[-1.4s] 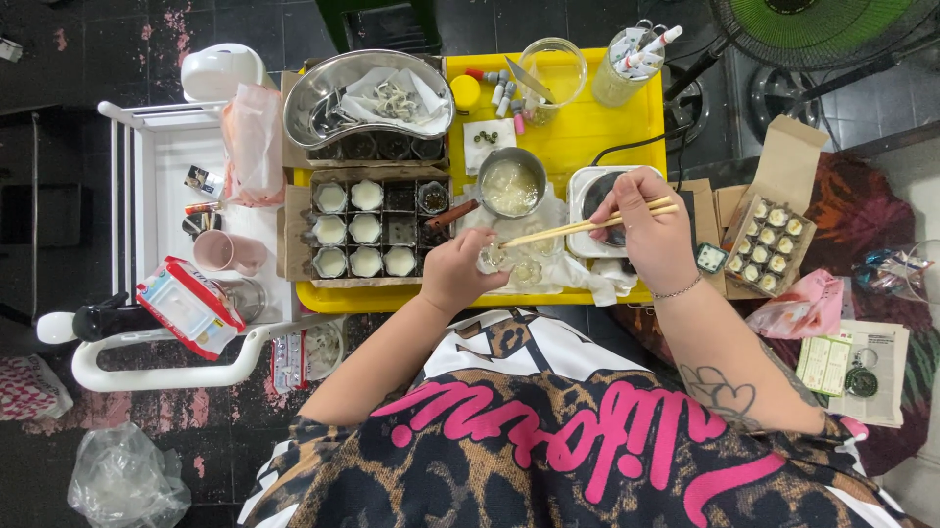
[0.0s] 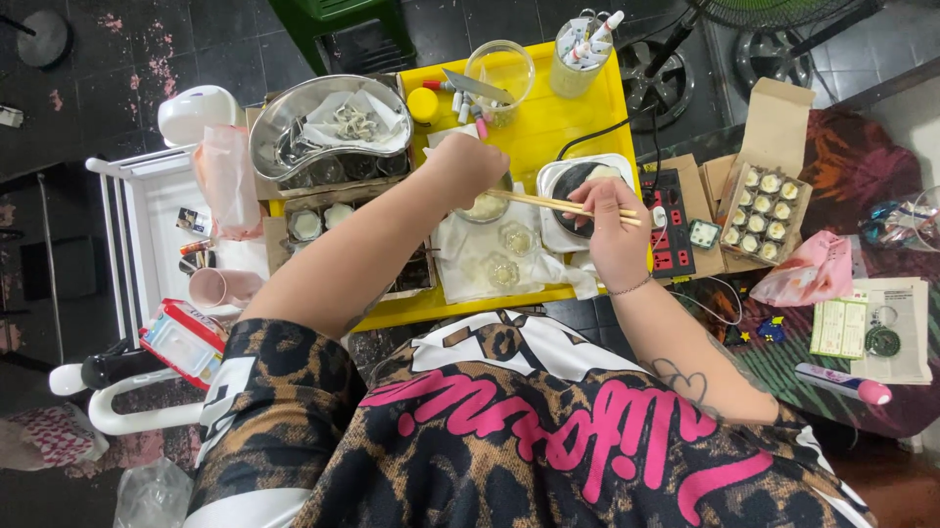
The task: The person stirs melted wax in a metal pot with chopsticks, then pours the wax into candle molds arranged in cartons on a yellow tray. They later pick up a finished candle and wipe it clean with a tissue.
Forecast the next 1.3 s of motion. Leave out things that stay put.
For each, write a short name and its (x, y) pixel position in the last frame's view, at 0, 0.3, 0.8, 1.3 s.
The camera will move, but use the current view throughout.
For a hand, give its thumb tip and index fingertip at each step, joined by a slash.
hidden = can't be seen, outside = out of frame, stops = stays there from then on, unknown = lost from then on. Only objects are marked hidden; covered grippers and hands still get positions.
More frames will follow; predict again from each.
wooden chopsticks: (566, 205) (546, 214) (535, 221) (529, 214)
left hand: (463, 199)/(481, 175) (458, 205)/(479, 176) (454, 214)/(471, 174) (461, 222)/(467, 182)
right hand: (605, 185)/(586, 207) (556, 206)/(556, 221) (546, 214)/(547, 223) (537, 204)/(540, 217)

